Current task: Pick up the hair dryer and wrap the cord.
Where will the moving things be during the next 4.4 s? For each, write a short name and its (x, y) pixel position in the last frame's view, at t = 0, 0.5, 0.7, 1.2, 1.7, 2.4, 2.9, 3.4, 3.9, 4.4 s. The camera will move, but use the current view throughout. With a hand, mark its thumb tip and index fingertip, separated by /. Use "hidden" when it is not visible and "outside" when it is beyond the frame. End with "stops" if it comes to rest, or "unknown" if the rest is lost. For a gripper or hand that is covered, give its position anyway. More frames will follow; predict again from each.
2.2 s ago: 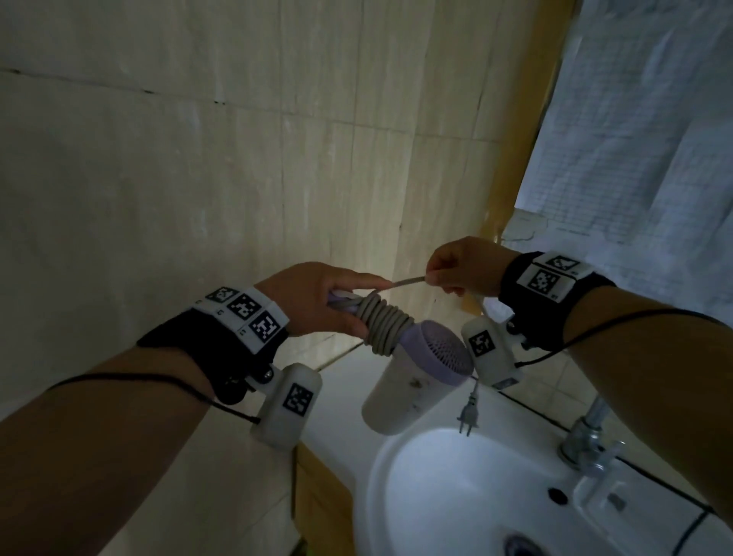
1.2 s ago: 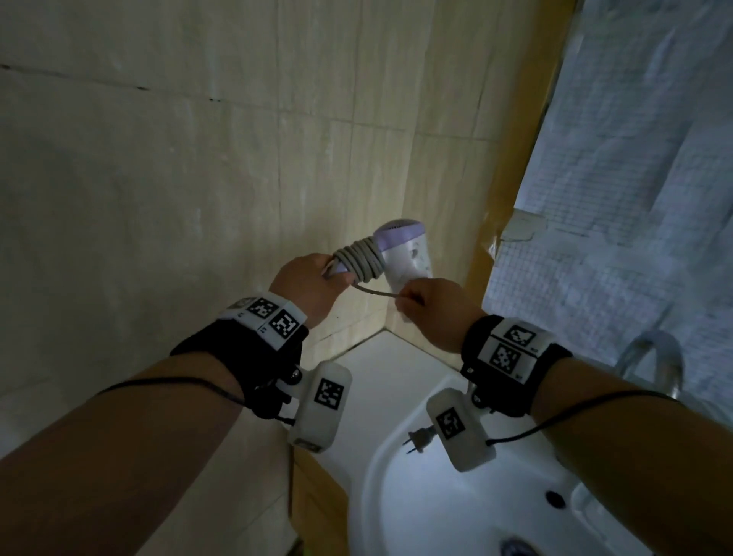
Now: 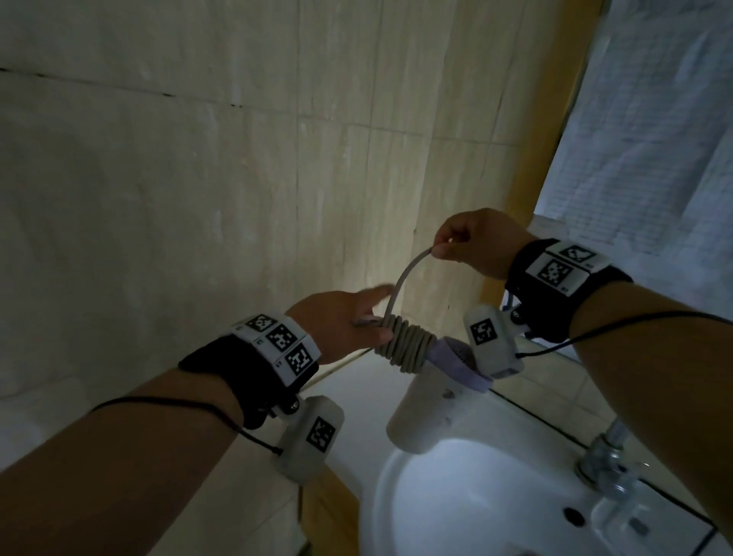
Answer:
white and purple hair dryer with cord: (435, 367) (422, 361) (423, 324) (393, 234) (386, 281) (416, 340) (430, 371) (428, 370) (438, 367) (452, 380)
left hand: (390, 331)/(397, 283) (373, 363)/(399, 295) (372, 340)/(376, 285) (362, 267)/(344, 281) (340, 298)/(339, 280) (372, 337)/(358, 328) (379, 363)/(374, 314) (373, 367)/(398, 269) (378, 359)/(399, 279) (386, 372)/(407, 302)
right hand: (429, 248)/(434, 249) (450, 275)/(447, 275) (460, 287)/(455, 287) (430, 333)/(422, 333) (407, 312)/(391, 311) (424, 275)/(420, 280) (404, 268)/(402, 268) (417, 291)/(440, 291) (423, 289)/(446, 288) (434, 295)/(440, 292)

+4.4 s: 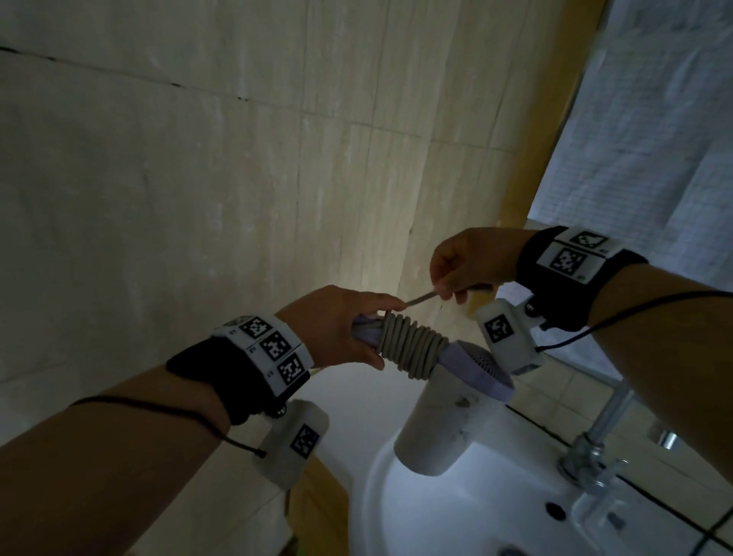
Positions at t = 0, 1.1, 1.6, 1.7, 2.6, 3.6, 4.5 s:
white and purple hair dryer with cord: (447, 374) (409, 218) (409, 239) (414, 249) (453, 279) (464, 270) (540, 287)
left hand: (383, 365)/(405, 298) (378, 258)/(355, 255) (384, 270)/(362, 282) (376, 275)/(371, 291) (384, 300)/(399, 320) (427, 307)/(425, 290) (505, 331)/(506, 315)
right hand: (431, 292)/(437, 289) (415, 304)/(410, 303) (394, 295)/(380, 304) (404, 294)/(379, 296) (407, 330)/(398, 309) (405, 316)/(435, 307) (508, 337)/(527, 328)

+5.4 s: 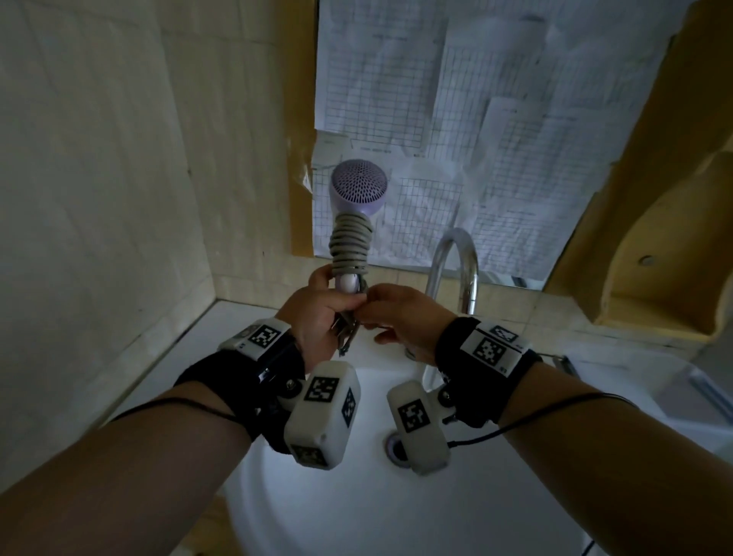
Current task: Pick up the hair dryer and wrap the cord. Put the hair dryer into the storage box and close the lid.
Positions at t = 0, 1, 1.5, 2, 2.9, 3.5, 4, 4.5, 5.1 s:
white and purple hair dryer with cord: (355, 216) (316, 208) (302, 221) (297, 204) (378, 229) (627, 285) (685, 358) (663, 387) (631, 402)
left hand: (362, 295)/(356, 263) (335, 299)/(323, 263) (328, 301)/(320, 273) (339, 275)/(321, 253) (382, 227)/(385, 232) (601, 270)/(572, 267) (676, 346)/(635, 331) (648, 357)/(649, 376) (627, 354)/(617, 367)
right hand: (351, 312)/(353, 311) (318, 312)/(311, 303) (320, 322)/(338, 313) (331, 305)/(345, 284) (452, 282)/(445, 257) (695, 309)/(684, 279) outside (725, 405)/(702, 386) (687, 403)/(664, 392)

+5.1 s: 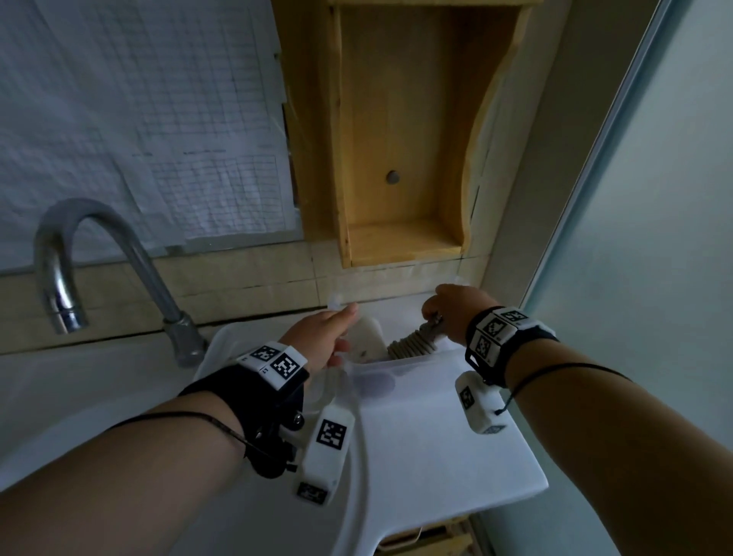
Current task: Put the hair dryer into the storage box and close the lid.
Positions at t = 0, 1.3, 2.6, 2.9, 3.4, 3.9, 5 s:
white and purple hair dryer with cord: (380, 349) (386, 396) stops
white box lid with gray handle: (246, 344) (246, 344) (181, 388) (129, 426) outside (163, 373) (403, 329)
left hand: (354, 301)/(358, 315) (295, 303)/(305, 324) (118, 402)/(135, 416) (132, 398)/(149, 414) (175, 374)/(193, 388) (273, 349)/(277, 366) (340, 327)/(343, 318)
right hand: (443, 327)/(428, 319) (368, 305)/(366, 284) (275, 401)/(272, 378) (275, 393)/(263, 380) (275, 357)/(273, 342) (326, 315)/(331, 299) (483, 331)/(486, 337)

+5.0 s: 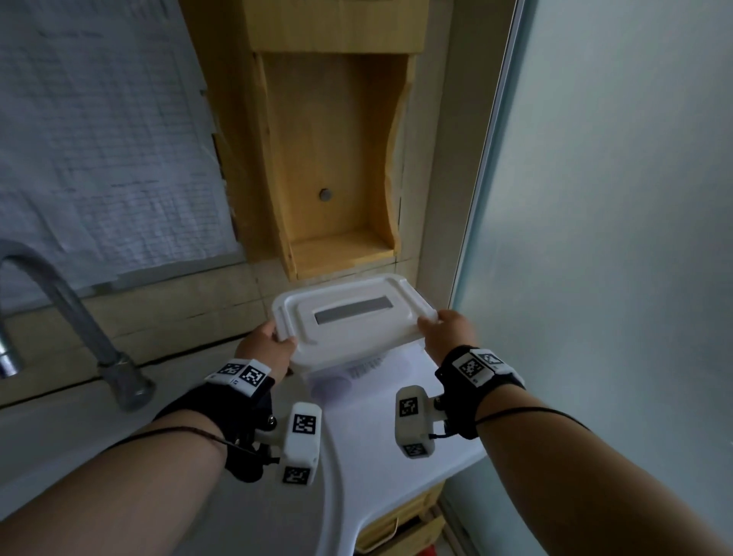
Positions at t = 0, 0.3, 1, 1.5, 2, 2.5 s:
left hand: (295, 336)/(296, 328) (301, 347)/(297, 341) (299, 344)/(288, 345) (318, 350)/(289, 322) (306, 351)/(290, 314) (300, 350)/(279, 312)
right hand: (422, 319)/(425, 325) (426, 326)/(426, 331) (423, 321)/(421, 303) (426, 318)/(416, 304) (425, 317)/(415, 304) (410, 311)/(405, 302)

